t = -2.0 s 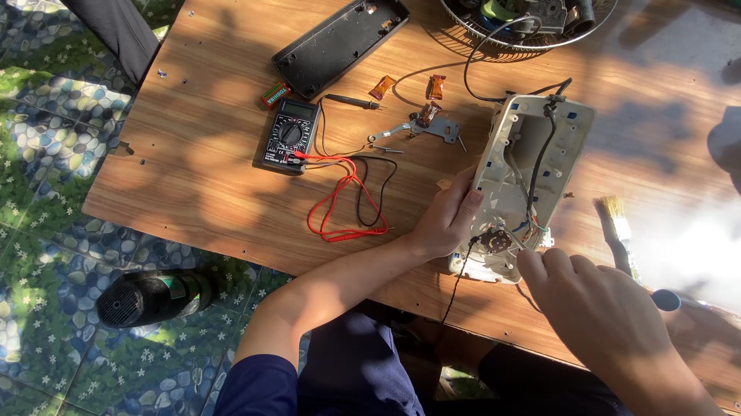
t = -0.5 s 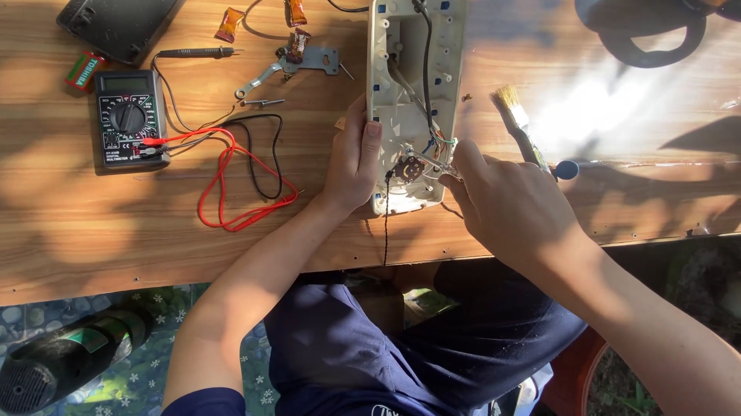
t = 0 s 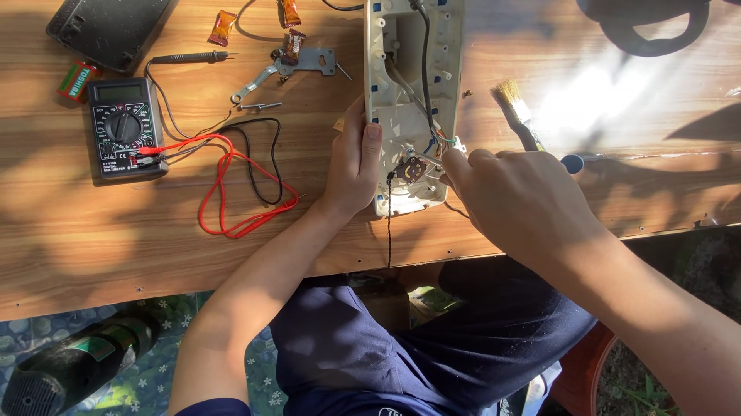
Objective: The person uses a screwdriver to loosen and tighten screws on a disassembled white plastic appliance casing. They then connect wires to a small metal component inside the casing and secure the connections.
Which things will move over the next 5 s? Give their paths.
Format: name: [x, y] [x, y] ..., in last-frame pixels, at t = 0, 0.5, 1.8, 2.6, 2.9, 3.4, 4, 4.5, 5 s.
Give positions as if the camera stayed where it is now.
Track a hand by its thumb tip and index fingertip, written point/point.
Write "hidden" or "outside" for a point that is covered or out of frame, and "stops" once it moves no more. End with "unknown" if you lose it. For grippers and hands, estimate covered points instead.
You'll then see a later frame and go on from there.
white plastic fan casing: [412, 98] [415, 101] [413, 99] [411, 95] [414, 92] [415, 89] [415, 88] [414, 84] [413, 80]
clear-handled screwdriver: [435, 166] [437, 166] [423, 162] [433, 187] [453, 198] [458, 193] [464, 183] [485, 165] [473, 169]
left hand: [373, 125]/[380, 94] [375, 125]/[378, 86] [372, 127]/[378, 90] [372, 125]/[379, 92] [374, 123]/[380, 87] [375, 123]/[381, 93] [373, 120]/[379, 89] [364, 126]/[374, 94] [339, 116]/[351, 85]
right hand: [463, 168]/[472, 177] [489, 181]/[478, 185] [432, 167]/[454, 178] [425, 187]/[426, 173] [439, 194]/[441, 181] [434, 193]/[456, 176] [439, 178]/[453, 167] [484, 174]/[483, 159] [460, 178]/[473, 164]

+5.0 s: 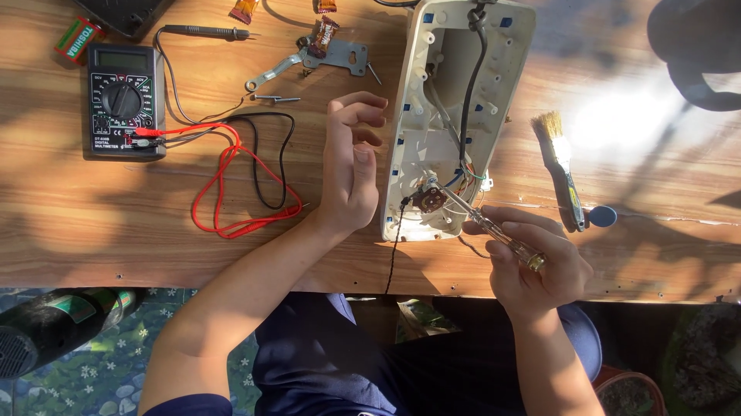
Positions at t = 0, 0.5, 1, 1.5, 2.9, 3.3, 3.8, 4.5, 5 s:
white plastic fan casing: [453, 119] [453, 119] [460, 120] [457, 113] [458, 117] [457, 124] [454, 124] [456, 112] [437, 109]
clear-handled screwdriver: [501, 235] [491, 249] [486, 259] [486, 244] [478, 241] [485, 250] [479, 254] [476, 246] [499, 239]
left hand: [360, 148]/[380, 109] [360, 160]/[379, 186] [475, 221]/[477, 208] [470, 214]/[465, 212] [459, 215]/[453, 207] [460, 219]/[454, 210] [458, 214]/[448, 208] [465, 213]/[454, 211] [459, 200]/[453, 194]
right hand: [484, 243]/[502, 227] [477, 258]/[484, 239] [456, 251]/[473, 238] [488, 259]/[495, 249] [466, 246]/[490, 233] [476, 244]/[471, 236] [471, 252]/[469, 239] [459, 249]/[479, 234] [490, 256]/[503, 239]

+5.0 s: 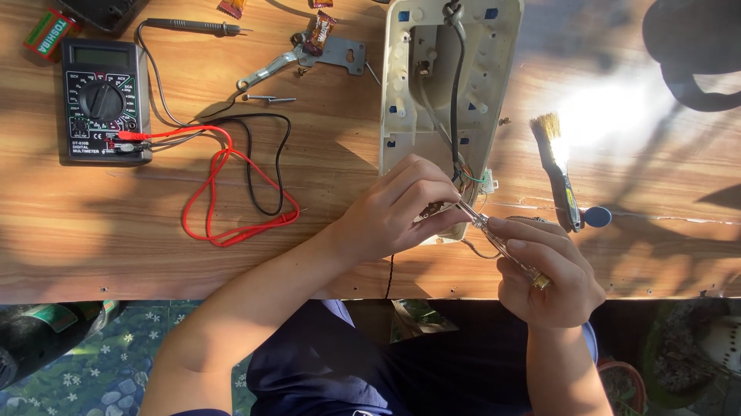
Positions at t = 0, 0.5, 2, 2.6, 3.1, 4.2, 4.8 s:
white plastic fan casing: [442, 112] [460, 113] stops
clear-handled screwdriver: [505, 246] [503, 247] [484, 252] stops
left hand: [465, 207]/[459, 200] [476, 220]/[471, 200] [469, 208]/[449, 212] [464, 204]/[452, 204] [465, 204]/[463, 204] [467, 203]/[449, 212] [468, 204]/[445, 209]
right hand: [496, 263]/[509, 246] [488, 253]/[503, 243] [462, 254]/[486, 249] [471, 256]/[492, 241] [491, 259]/[490, 250] [464, 257]/[484, 247] [472, 259]/[486, 248]

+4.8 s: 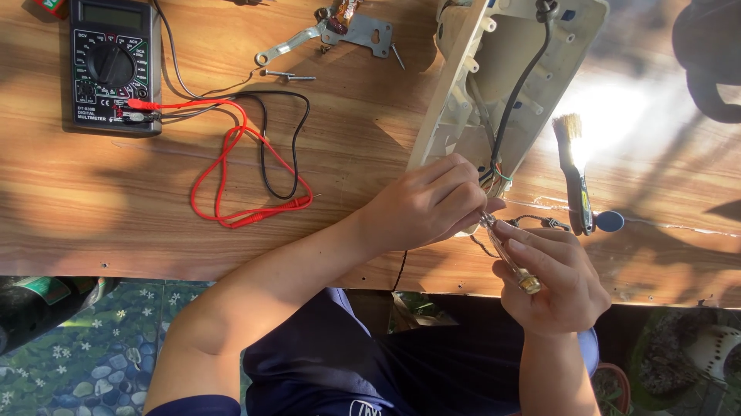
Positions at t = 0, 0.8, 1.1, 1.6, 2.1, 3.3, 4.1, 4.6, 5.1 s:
left hand: [497, 200]/[472, 204] [490, 192]/[473, 203] [494, 196]/[470, 205] [492, 202]/[466, 204] [483, 190]/[486, 193] [477, 190]/[491, 190] [477, 190]/[491, 191] [476, 190]/[491, 192] [488, 198]/[489, 196]
right hand: [494, 257]/[510, 246] [508, 251]/[527, 241] [500, 260]/[512, 250] [499, 259]/[517, 251] [513, 263]/[535, 249] [522, 263]/[531, 251] [511, 262]/[523, 251] [506, 261]/[518, 251] [495, 264]/[501, 252]

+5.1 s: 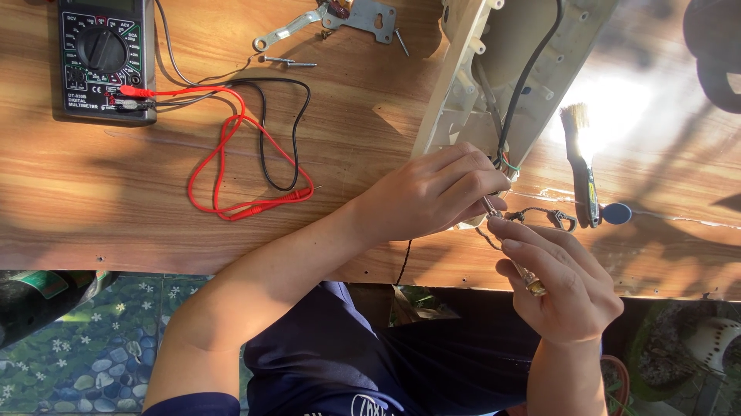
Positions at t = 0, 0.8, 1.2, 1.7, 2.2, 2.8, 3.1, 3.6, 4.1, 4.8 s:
white plastic fan casing: [505, 88] [506, 88] [504, 88] [505, 85] [507, 83] [499, 120] [492, 117] [482, 129] [482, 129] [510, 141]
clear-handled screwdriver: [514, 254] [522, 247] [520, 250] [516, 249] [517, 246] [706, 290] [715, 307] [543, 253] [511, 207] [505, 216]
black pull cord: [405, 260] [405, 260] [405, 260] [405, 260] [405, 260] [405, 260] [405, 260] [405, 260] [424, 216] [440, 235]
left hand: [496, 189]/[498, 186] [488, 174]/[490, 186] [491, 173]/[492, 184] [495, 180]/[492, 183] [508, 230]/[512, 178] [450, 144]/[462, 175] [433, 154]/[458, 173] [449, 261]/[413, 248] [413, 255]/[406, 267] [401, 259]/[397, 267]
right hand: [503, 256]/[509, 244] [505, 246]/[526, 241] [498, 251]/[526, 244] [512, 258]/[527, 245] [505, 251]/[529, 240] outside/[724, 263] outside/[728, 301] [517, 247]/[542, 233] [506, 193]/[506, 201] [500, 207]/[503, 214]

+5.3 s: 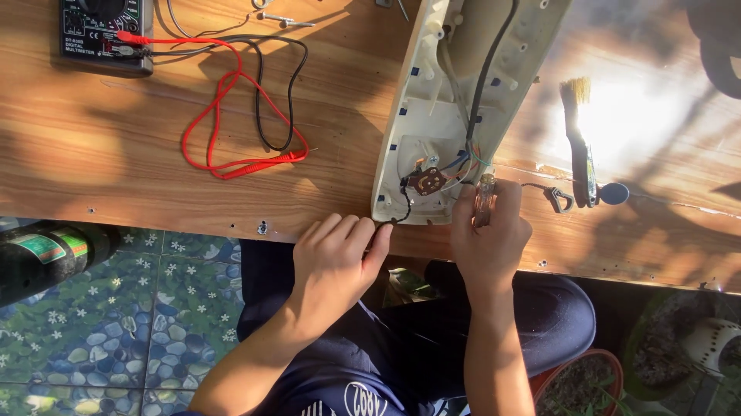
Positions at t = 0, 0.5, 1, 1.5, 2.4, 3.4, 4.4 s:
white plastic fan casing: [461, 102] [461, 102] [461, 102] [461, 102] [462, 117] [461, 138] [462, 146]
clear-handled screwdriver: [484, 201] [412, 232] [409, 230] [423, 239] [409, 255] [463, 273] [466, 279]
black pull cord: [406, 206] [380, 201] [380, 201] [380, 204] [394, 228] [429, 247] [444, 254]
left hand: [388, 227]/[363, 253] [368, 228]/[347, 263] [389, 225]/[375, 247] [394, 230]/[380, 245] [405, 171]/[394, 161] [426, 225]/[431, 166] [446, 230]/[447, 174]
right hand: [477, 187]/[483, 200] [399, 222]/[389, 199] [399, 225]/[381, 186] [410, 235]/[395, 199] [398, 244]/[403, 245] [448, 260]/[438, 282] [456, 266]/[442, 299]

